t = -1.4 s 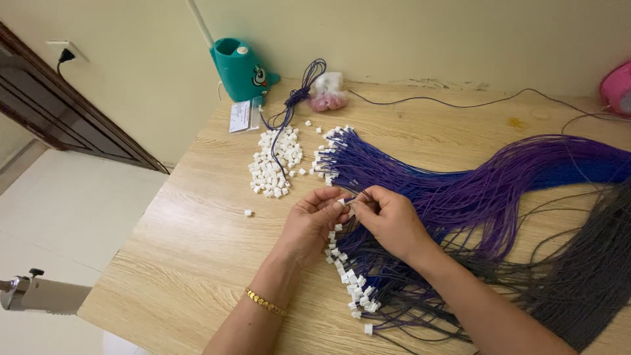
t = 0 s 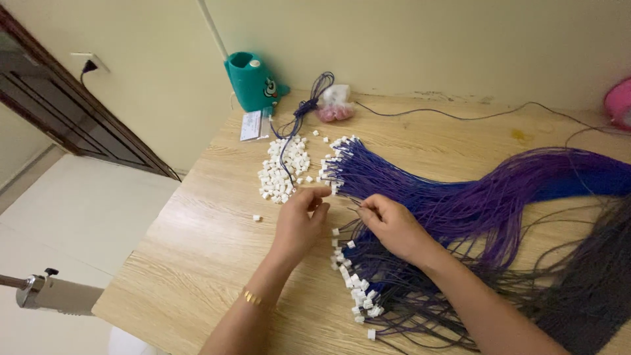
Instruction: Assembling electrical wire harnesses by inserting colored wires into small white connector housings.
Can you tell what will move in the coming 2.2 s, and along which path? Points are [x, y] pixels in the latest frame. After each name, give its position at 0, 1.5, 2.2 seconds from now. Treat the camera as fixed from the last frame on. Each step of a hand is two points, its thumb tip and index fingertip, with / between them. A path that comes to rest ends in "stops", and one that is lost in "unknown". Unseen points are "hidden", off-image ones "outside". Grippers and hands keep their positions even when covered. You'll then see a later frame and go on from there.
left hand: [327, 209]/[334, 197] [337, 209]/[341, 201] [340, 210]/[343, 204]

